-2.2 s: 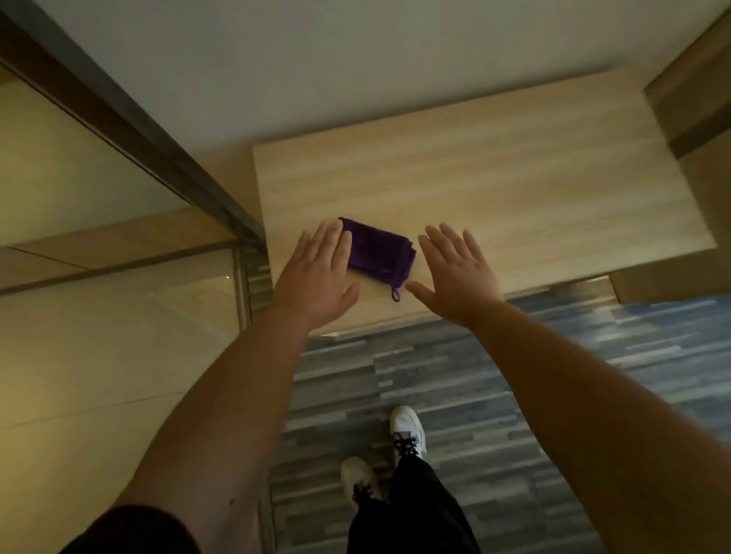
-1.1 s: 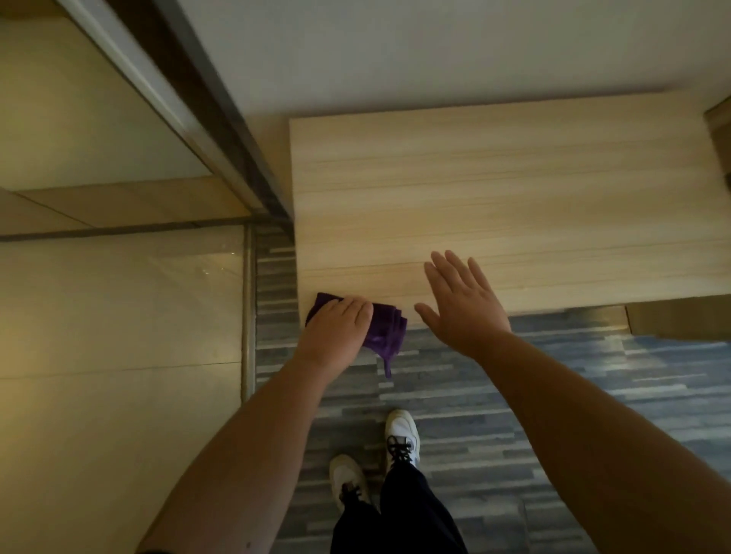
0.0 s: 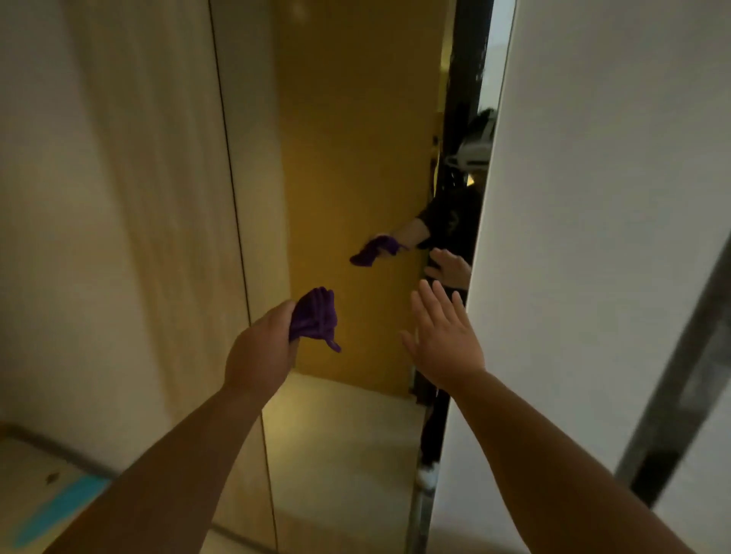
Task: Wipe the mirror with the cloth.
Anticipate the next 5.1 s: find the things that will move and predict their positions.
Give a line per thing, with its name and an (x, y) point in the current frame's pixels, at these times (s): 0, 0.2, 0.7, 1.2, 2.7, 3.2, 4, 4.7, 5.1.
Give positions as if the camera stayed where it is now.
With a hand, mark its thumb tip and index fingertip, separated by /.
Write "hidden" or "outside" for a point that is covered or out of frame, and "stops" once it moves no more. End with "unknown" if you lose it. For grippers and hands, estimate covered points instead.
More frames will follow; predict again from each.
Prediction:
purple cloth: (308, 316) (298, 220) (286, 105) outside outside (323, 133) outside (370, 231) outside
left hand: (297, 332)/(301, 310) (282, 242)/(284, 206) (270, 117)/(274, 85) outside (312, 4)/outside (333, 155)/(333, 109) outside (369, 226)/(383, 204) outside
right hand: (400, 326)/(415, 286) (391, 237)/(407, 200) (346, 102)/(363, 64) (335, 66)/(356, 21) (394, 84)/(416, 41) (398, 87)/(418, 45) (431, 73)/(447, 33) (453, 94)/(470, 61) (505, 43)/(530, 8)

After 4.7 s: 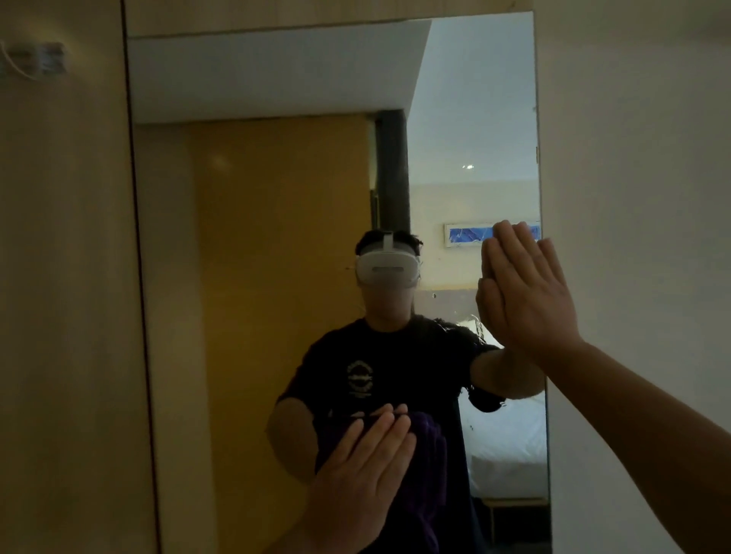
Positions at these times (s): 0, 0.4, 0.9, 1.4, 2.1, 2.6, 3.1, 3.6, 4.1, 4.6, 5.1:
purple cloth: (394, 463) (412, 135) (451, 261) (456, 221) (510, 345) (507, 472) (332, 481) (184, 552) outside (219, 507) outside
left hand: (388, 450)/(405, 414) (399, 142)/(405, 89) (471, 285)/(473, 230) (460, 238)/(461, 190) (530, 371)/(536, 315) (529, 489)/(542, 455) (333, 475)/(351, 445) (179, 544)/(199, 515) outside (235, 525)/(233, 478) outside
right hand: (488, 275)/(494, 238) (547, 226)/(555, 191) (562, 219)/(575, 184) (559, 236)/(570, 201) (558, 238)/(574, 198) (552, 258)/(574, 215) (425, 393)/(437, 339) outside/(312, 518) outside/(324, 545) outside/(324, 544) outside

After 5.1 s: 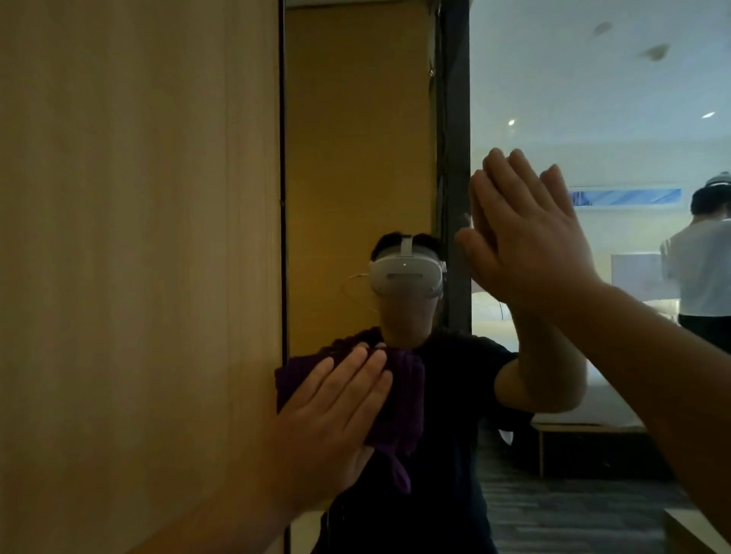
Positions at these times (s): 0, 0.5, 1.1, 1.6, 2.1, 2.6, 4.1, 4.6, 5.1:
purple cloth: (360, 403) (414, 23) (449, 343) (501, 36) (543, 140) (563, 340) (704, 48) outside outside
left hand: (372, 427)/(384, 365) (411, 20)/outside (465, 370)/(473, 307) (490, 39)/outside (570, 158)/(578, 99) (573, 345)/(586, 303) (700, 67)/(723, 3) outside outside
right hand: (463, 226)/(480, 170) (516, 232)/(512, 187) (598, 234)/(605, 187) (634, 219)/(642, 174) (675, 208)/(664, 171) (700, 245)/(690, 210) outside outside outside

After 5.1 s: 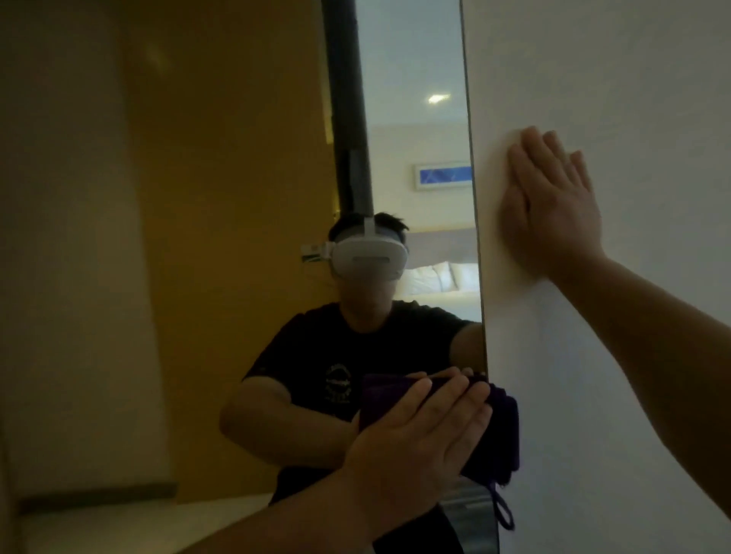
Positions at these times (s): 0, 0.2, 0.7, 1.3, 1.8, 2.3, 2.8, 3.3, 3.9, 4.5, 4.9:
purple cloth: (443, 432) (444, 428) (180, 457) (29, 488) outside outside outside outside outside outside (382, 416)
left hand: (465, 451)/(489, 411) (463, 440)/(481, 399) (172, 450)/(208, 406) (49, 479)/(53, 445) outside outside outside/(231, 534) outside outside outside (397, 438)/(413, 388)
right hand: (513, 183)/(516, 143) (516, 184)/(524, 146) (293, 458)/(298, 393) (187, 519)/(204, 448) (212, 500)/(206, 450) (206, 506)/(203, 451) outside/(305, 517) outside/(307, 516) (387, 535)/(382, 501) outside/(410, 509) (472, 507)/(482, 455)

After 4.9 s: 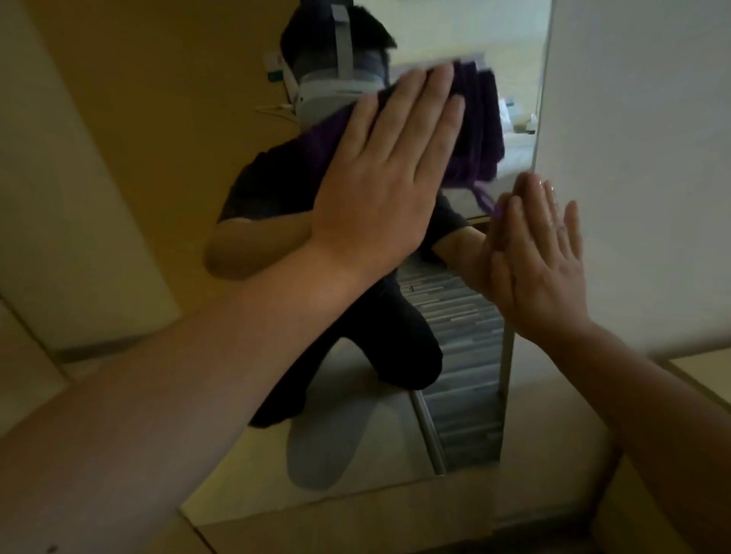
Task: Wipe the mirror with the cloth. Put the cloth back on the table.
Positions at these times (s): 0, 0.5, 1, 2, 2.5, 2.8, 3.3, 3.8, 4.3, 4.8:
purple cloth: (411, 135) (392, 406) (473, 98) (441, 465) (420, 393) hidden hidden hidden outside outside
left hand: (432, 155)/(452, 92) (403, 416)/(424, 387) (487, 116)/(513, 47) (449, 476)/(471, 454) (394, 373)/(434, 372) unknown
right hand: (501, 242)/(517, 191) (501, 255)/(513, 207) (555, 190)/(578, 140) (549, 201)/(577, 147) (415, 357)/(417, 222) unknown

